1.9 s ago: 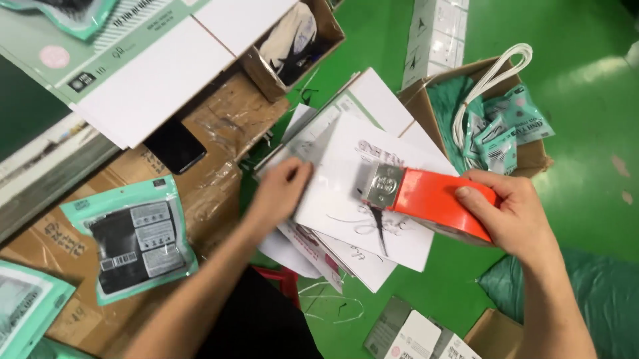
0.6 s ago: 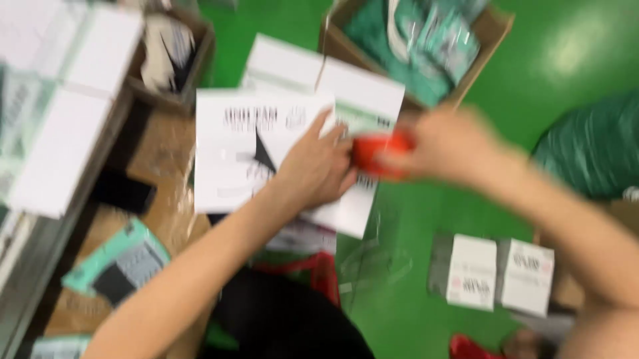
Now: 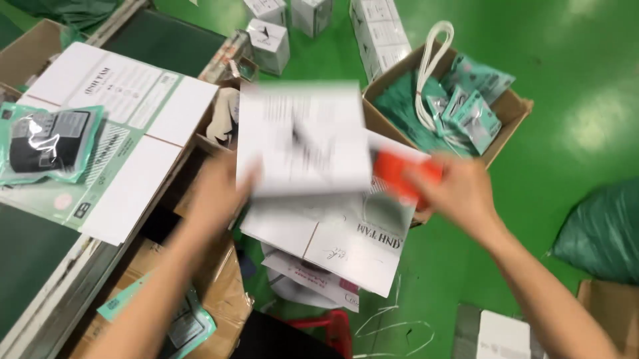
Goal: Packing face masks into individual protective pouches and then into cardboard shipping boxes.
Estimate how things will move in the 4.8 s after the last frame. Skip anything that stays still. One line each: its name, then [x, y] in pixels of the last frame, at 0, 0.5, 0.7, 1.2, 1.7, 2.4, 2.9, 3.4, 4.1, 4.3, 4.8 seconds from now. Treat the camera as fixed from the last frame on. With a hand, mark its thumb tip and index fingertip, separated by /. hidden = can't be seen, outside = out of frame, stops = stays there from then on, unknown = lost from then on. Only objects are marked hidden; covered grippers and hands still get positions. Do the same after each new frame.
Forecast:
red tape dispenser: [407, 176] [372, 190] [378, 198] [388, 163] [358, 178] [358, 178] hidden hidden [456, 81] [394, 107] [396, 124]
small white printed box: [303, 142] [296, 27] stops
white and green shipping carton: [334, 234] [339, 182] [342, 184] [230, 190] [295, 188] [285, 169] [351, 134] [336, 164] [321, 167] [324, 172] [332, 176]
left hand: [252, 160]/[244, 135] [295, 153]/[281, 146] [294, 151]/[281, 147] [282, 253]/[277, 243] [233, 91]/[235, 98] [226, 49]/[212, 37] [270, 133]/[256, 113] [278, 180]/[265, 151] [264, 187]/[261, 152] [271, 185]/[264, 149] [296, 120]/[299, 129]
right hand: [413, 164]/[424, 163] [404, 190]/[379, 188] [409, 195]/[385, 195] [378, 183]/[393, 165] [314, 207]/[297, 147] [312, 206]/[299, 148] [422, 114]/[409, 92] [401, 128]/[402, 113] [507, 68]/[450, 80] [437, 74]/[418, 89] [426, 109]/[413, 103]

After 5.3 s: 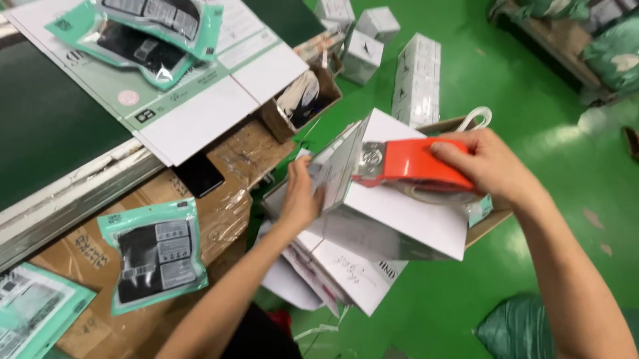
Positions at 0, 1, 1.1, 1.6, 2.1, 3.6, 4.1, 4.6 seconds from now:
red tape dispenser: [419, 168] [465, 237] [438, 222] [431, 224] [427, 225] [468, 192] [453, 179] [437, 181]
white and green shipping carton: [394, 194] [387, 195] [363, 180] [370, 185] [351, 174] [354, 193] [351, 180] [356, 176]
left hand: [328, 184]/[314, 164] [392, 237]/[419, 206] [421, 239]/[421, 217] [451, 227]/[458, 202] [314, 138]/[306, 114] [379, 153]/[382, 155] [304, 144]/[298, 137] [371, 220]/[366, 119]
right hand: [436, 150]/[426, 157] [460, 241]/[480, 239] [431, 234]/[462, 232] [396, 232]/[411, 205] [383, 204]/[405, 183] [518, 190]/[497, 182] [477, 165]/[474, 165] [467, 169]/[456, 167]

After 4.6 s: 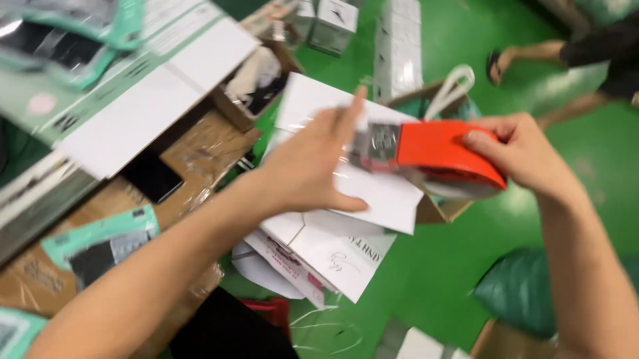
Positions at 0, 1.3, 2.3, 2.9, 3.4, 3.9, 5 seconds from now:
red tape dispenser: [439, 155] [424, 216] stops
white and green shipping carton: [344, 160] [344, 148] [354, 182] [304, 217] stops
teal pouch of black masks: hidden hidden [229, 172] [242, 141] [200, 183] [159, 220] [159, 220]
left hand: [365, 207]/[353, 90] [293, 78]/[307, 88] [355, 225]/[369, 170] [242, 166]/[223, 137] [59, 167]/outside outside outside
right hand: [473, 140]/[460, 138] [391, 150]/[397, 132] [404, 211]/[416, 185] [383, 273]/[398, 267] [218, 194]/[225, 168] [144, 211]/[126, 201] outside

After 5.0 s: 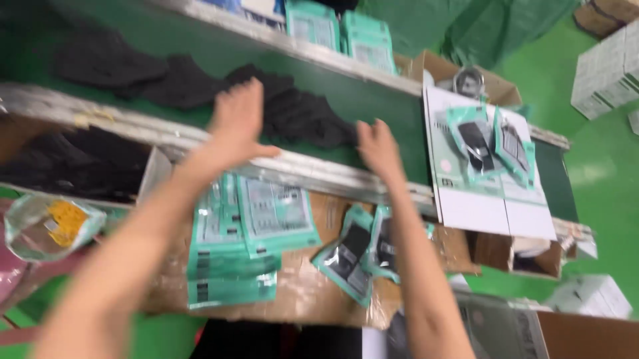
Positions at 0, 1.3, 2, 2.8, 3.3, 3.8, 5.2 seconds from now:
teal pouch of black masks: [346, 254] [346, 254] [346, 254] [346, 254] [346, 254] [346, 254] [354, 238]
teal pouch of black masks: [389, 244] [389, 244] [389, 244] [389, 244] [389, 244] [389, 244] [377, 259]
stack of black masks: [295, 112] [336, 112] [415, 316] [385, 299] [379, 283] [391, 307] [376, 270]
teal zip pouch: [278, 212] [278, 212] [345, 260] [368, 263] [349, 243] [377, 295] [384, 272]
left hand: [276, 147]/[252, 83] [309, 176]/[301, 146] [317, 306]/[324, 294] [370, 312]/[368, 310] [353, 286]/[347, 279] [394, 329]/[399, 310] [359, 244]/[342, 228]
right hand: [360, 122]/[368, 118] [353, 125]/[360, 119] [432, 326]/[431, 317] [379, 312]/[390, 301] [389, 302]/[397, 287] [392, 316]/[399, 304] [396, 276]/[405, 264]

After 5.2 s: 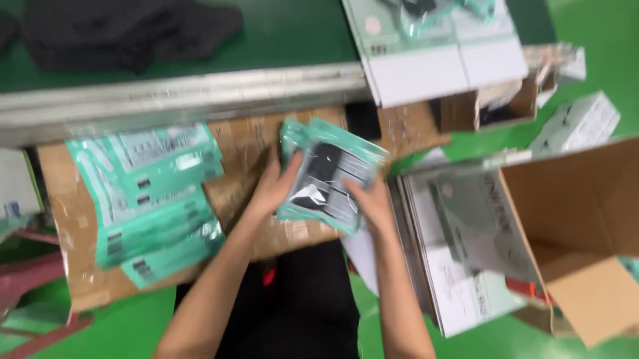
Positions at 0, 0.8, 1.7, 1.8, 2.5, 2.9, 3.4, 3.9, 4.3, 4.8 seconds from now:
teal pouch of black masks: [297, 150] outside hidden hidden hidden hidden hidden hidden hidden hidden
teal pouch of black masks: [324, 165] outside hidden hidden hidden hidden hidden hidden hidden hidden
stack of black masks: [321, 177] outside hidden hidden hidden hidden hidden hidden hidden hidden
teal zip pouch: [332, 177] outside hidden hidden hidden hidden hidden hidden hidden hidden
stack of black masks: [130, 30] [130, 30] outside outside [293, 166] [310, 173] [303, 165] [288, 166] [296, 165] [236, 152]
teal zip pouch: [168, 160] [168, 160] [168, 160] [168, 160] [168, 160] [168, 160] [168, 160] [168, 160] [168, 160] [175, 135]
left hand: [298, 156]/[280, 143] [314, 182]/[320, 139] [169, 10]/[168, 0] [186, 3]/[184, 3] outside outside outside [286, 204]/[254, 142] [271, 187]/[256, 150] [179, 139]/[183, 135]
right hand: [346, 177]/[356, 162] [579, 307]/[591, 280] [460, 218]/[454, 203] [416, 202]/[417, 184] [300, 177]/[304, 157] [309, 181]/[315, 156] [310, 181]/[315, 155] [283, 193]/[308, 136] [312, 167]/[313, 150] [254, 135]/[248, 130]

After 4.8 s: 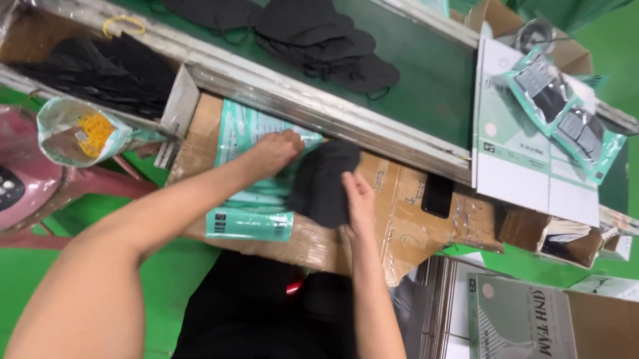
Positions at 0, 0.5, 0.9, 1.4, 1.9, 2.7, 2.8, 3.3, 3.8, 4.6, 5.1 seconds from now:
stack of black masks: [324, 182] [362, 219] [390, 222] [410, 184] [352, 220] [394, 229] [391, 232] [396, 247] [429, 213] stops
teal zip pouch: [290, 150] [365, 161] [375, 164] [385, 178] [349, 222] [411, 218] [402, 224] [409, 238] [431, 208] stops
stack of black masks: [324, 45] [324, 45] [324, 45] [324, 45] [324, 45] [324, 45] [324, 45] [324, 45] [325, 53] [374, 212] [362, 214]
left hand: [288, 154]/[293, 152] [348, 194]/[353, 187] [359, 210]/[355, 194] [373, 247]/[380, 241] [338, 199]/[341, 178] [364, 197]/[368, 188] [359, 198]/[361, 191] [372, 216]/[370, 205] [329, 96]/[307, 20] [349, 231]/[349, 176] [342, 246]/[342, 185]
right hand: [349, 176]/[344, 170] [363, 208]/[372, 205] [387, 214]/[402, 204] [385, 227]/[382, 219] [358, 225]/[369, 207] [428, 224]/[431, 217] [429, 224]/[429, 219] [422, 230]/[419, 229] [426, 114]/[440, 105] [357, 236]/[367, 224] [355, 237]/[402, 189]

